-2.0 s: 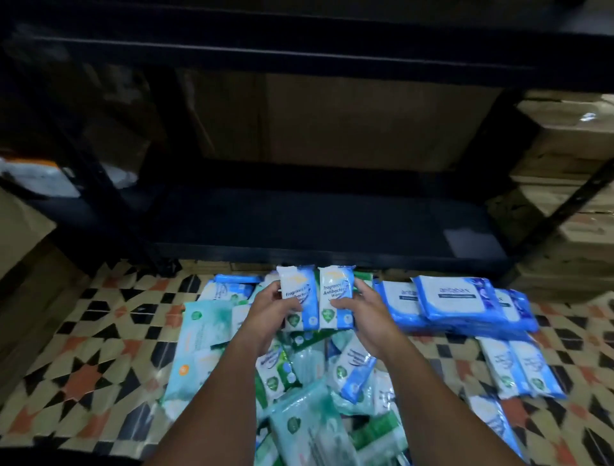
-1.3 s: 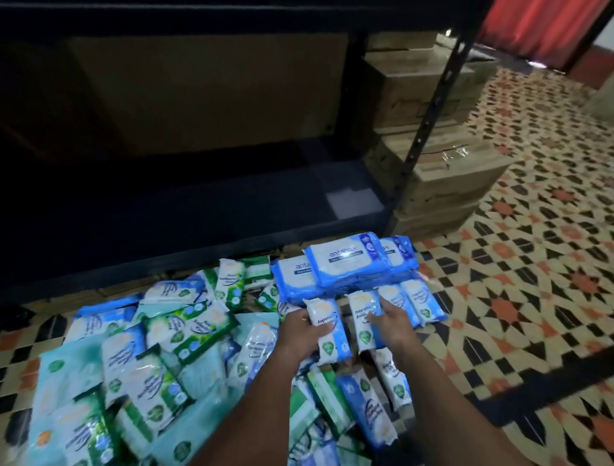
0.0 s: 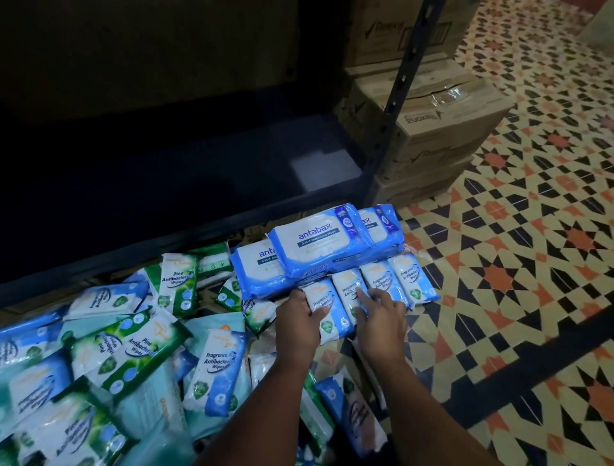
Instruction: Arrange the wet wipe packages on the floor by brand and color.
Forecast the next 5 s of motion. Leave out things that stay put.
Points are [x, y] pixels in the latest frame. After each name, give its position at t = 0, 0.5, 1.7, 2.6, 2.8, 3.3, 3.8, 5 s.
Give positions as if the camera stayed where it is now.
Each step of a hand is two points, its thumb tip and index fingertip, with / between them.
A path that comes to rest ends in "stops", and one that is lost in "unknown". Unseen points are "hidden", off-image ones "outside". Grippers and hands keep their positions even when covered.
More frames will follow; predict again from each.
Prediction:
small blue and white wipes pack: [215, 373] [215, 373] [280, 329] [269, 326] [271, 330] [294, 323] [293, 324] [287, 323]
small blue and white wipes pack: [369, 371] [369, 371] [335, 323] [313, 309] [319, 308] [322, 308] [319, 309] [327, 311]
green and white pine wipes pack: [245, 303] [245, 303] [245, 303] [245, 303] [245, 303] [245, 303] [234, 296] [233, 293]
left hand: [326, 304]/[305, 296] [292, 311]/[292, 306] [297, 330]/[270, 303] [285, 327]/[246, 319] [287, 329]/[248, 319] [288, 319]/[272, 308] [261, 336]/[246, 313] [233, 308]/[216, 296]
right hand: [361, 305]/[360, 290] [366, 332]/[375, 298] [324, 343]/[355, 305] [316, 324]/[336, 290] [324, 327]/[345, 296] [328, 330]/[346, 296] [325, 326]/[340, 292] [290, 341]/[304, 303]

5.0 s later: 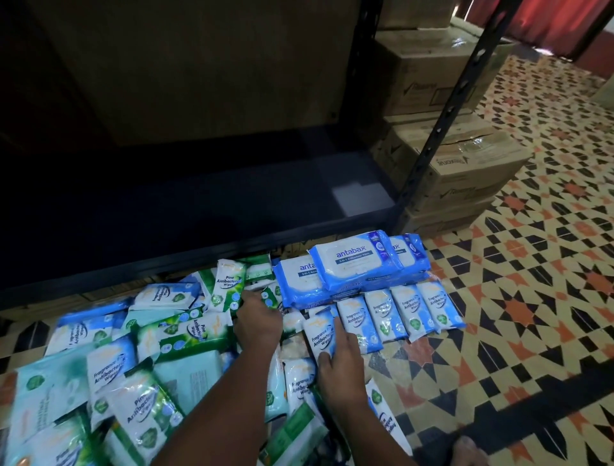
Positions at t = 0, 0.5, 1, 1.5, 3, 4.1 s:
small blue and white wipes pack: [321, 332] [317, 332] [295, 338] [294, 343] [291, 327] [291, 327]
small blue and white wipes pack: [359, 324] [359, 324] [359, 324] [359, 324] [333, 333] [329, 328]
green and white pine wipes pack: [273, 301] [262, 291] [224, 304] [256, 302] stops
left hand: [274, 314]/[260, 301] [253, 295]/[250, 283] [211, 312]/[211, 290] [265, 349]/[272, 311] [336, 355]/[329, 321] [348, 353]/[343, 334]
right hand: [326, 348]/[338, 315] [304, 352]/[337, 313] [293, 359]/[311, 318] [283, 355]/[302, 322] [377, 331]/[383, 307] [399, 364]/[401, 338]

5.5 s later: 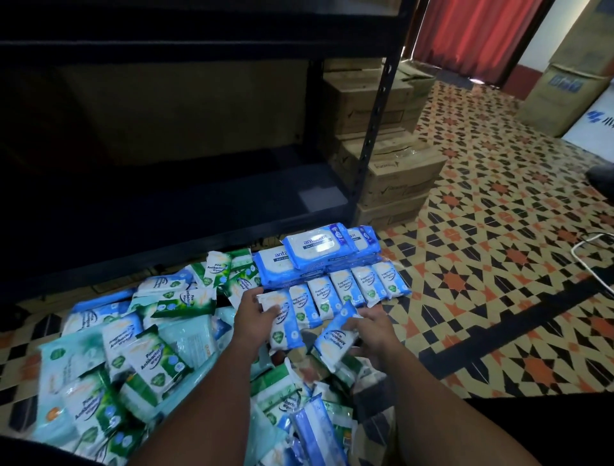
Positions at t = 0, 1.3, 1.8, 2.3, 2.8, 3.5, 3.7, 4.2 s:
small blue and white wipes pack: [281, 320] [277, 310] stops
small blue and white wipes pack: [336, 338] [300, 300] stops
small blue and white wipes pack: hidden hidden hidden hidden hidden [309, 336] [316, 325] [330, 305]
small blue and white wipes pack: hidden hidden [318, 439] [318, 439] [328, 454] [345, 356] [346, 333] [369, 303]
left hand: [281, 305]/[268, 289] [272, 299]/[261, 308] [270, 301]/[260, 305] [286, 364]/[293, 354] [285, 412]/[302, 369] [318, 324]/[308, 310] [319, 313]/[306, 290] [328, 294]/[317, 279]
right hand: [343, 330]/[349, 316] [309, 303]/[311, 296] [304, 305]/[311, 295] [311, 346]/[315, 342] [295, 445]/[305, 373] [342, 340]/[336, 352] [346, 344]/[341, 329] [365, 316]/[368, 296]

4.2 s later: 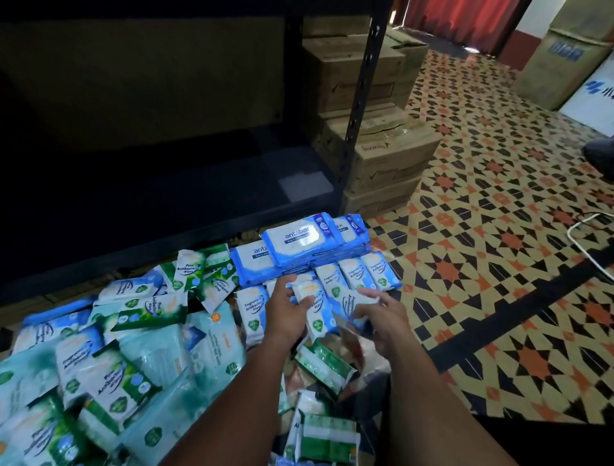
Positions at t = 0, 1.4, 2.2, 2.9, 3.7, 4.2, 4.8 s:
small blue and white wipes pack: [315, 306] [312, 289] stops
small blue and white wipes pack: [357, 304] [332, 277] stops
small blue and white wipes pack: outside outside outside outside outside [270, 417] [330, 317]
small blue and white wipes pack: outside outside outside outside outside [312, 409] [370, 317]
left hand: [312, 295]/[299, 278] [317, 311]/[307, 292] [299, 322]/[281, 293] [260, 373]/[262, 366] outside/[268, 464] [275, 403]/[266, 367] [322, 311]/[314, 290]
right hand: [352, 319]/[355, 296] [330, 280]/[342, 264] [316, 287]/[341, 266] [304, 372]/[300, 369] outside/[288, 445] [286, 396]/[295, 386] [352, 327]/[354, 322]

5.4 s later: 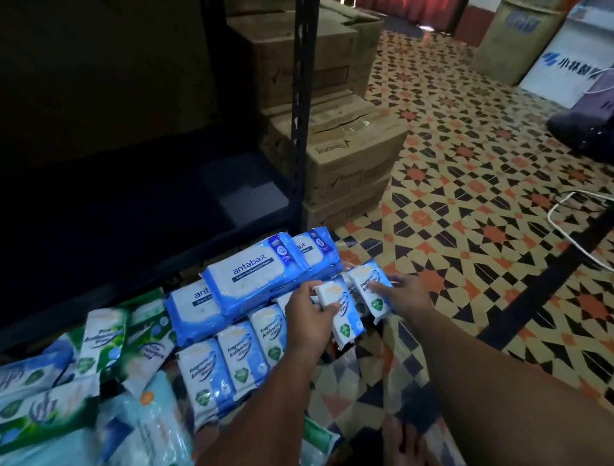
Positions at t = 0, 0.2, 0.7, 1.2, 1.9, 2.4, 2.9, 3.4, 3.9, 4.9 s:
small blue and white wipes pack: [340, 310] [337, 304] [334, 302] [330, 298] stops
small blue and white wipes pack: [372, 288] [361, 290] [354, 288] stops
small blue and white wipes pack: outside outside outside outside outside outside outside outside outside [56, 379]
small blue and white wipes pack: [31, 376] [31, 376] [31, 376] [31, 376] [31, 376] [31, 376] [31, 376] [12, 379] [14, 376] [136, 341]
left hand: [337, 303]/[323, 286] [340, 298]/[327, 279] [350, 338]/[340, 307] [334, 324]/[339, 292] [305, 338]/[313, 311] [130, 412]/[142, 390] outside outside outside [57, 412]/[4, 381]
right hand: [367, 285]/[373, 282] [356, 284]/[361, 280] [355, 283]/[360, 284] [352, 284]/[358, 286] [332, 297]/[349, 275] [237, 357]/[244, 357] [73, 379]/[74, 385] [16, 381]/[27, 359] [17, 384]/[22, 351] [142, 343]/[158, 314]

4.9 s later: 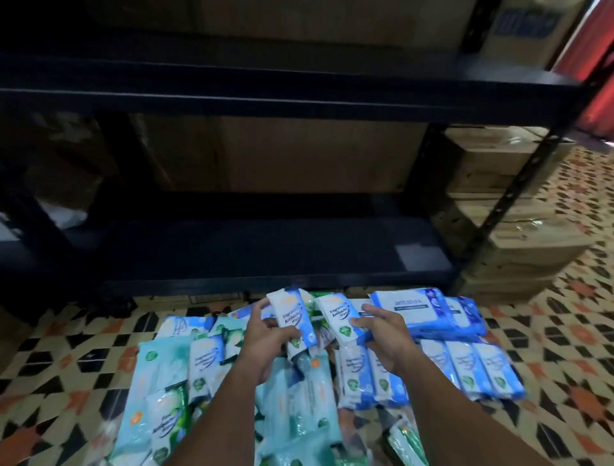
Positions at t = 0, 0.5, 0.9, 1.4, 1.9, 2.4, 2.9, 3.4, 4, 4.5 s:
small blue and white wipes pack: [293, 320] [422, 383] [487, 431] [498, 438] [497, 436] [497, 437] stops
small blue and white wipes pack: [342, 320] [459, 378] [532, 441] [529, 438] [524, 429] [525, 427] [524, 419] [527, 451] stops
left hand: [301, 338]/[281, 306] [431, 373]/[416, 372] [487, 424]/[480, 418] [497, 433]/[485, 435] [494, 430]/[480, 425] [496, 446]/[482, 432] [497, 430]/[476, 423] [442, 400]/[442, 364] [455, 406]/[445, 362] [432, 409]/[427, 362]
right hand: [349, 322]/[356, 309] [471, 391]/[469, 368] [549, 457]/[544, 429] [550, 446]/[547, 427] [531, 430]/[542, 423] [527, 442]/[543, 424] [522, 425]/[542, 403] [506, 388]/[517, 367] [486, 377]/[514, 367] [485, 384]/[513, 367]

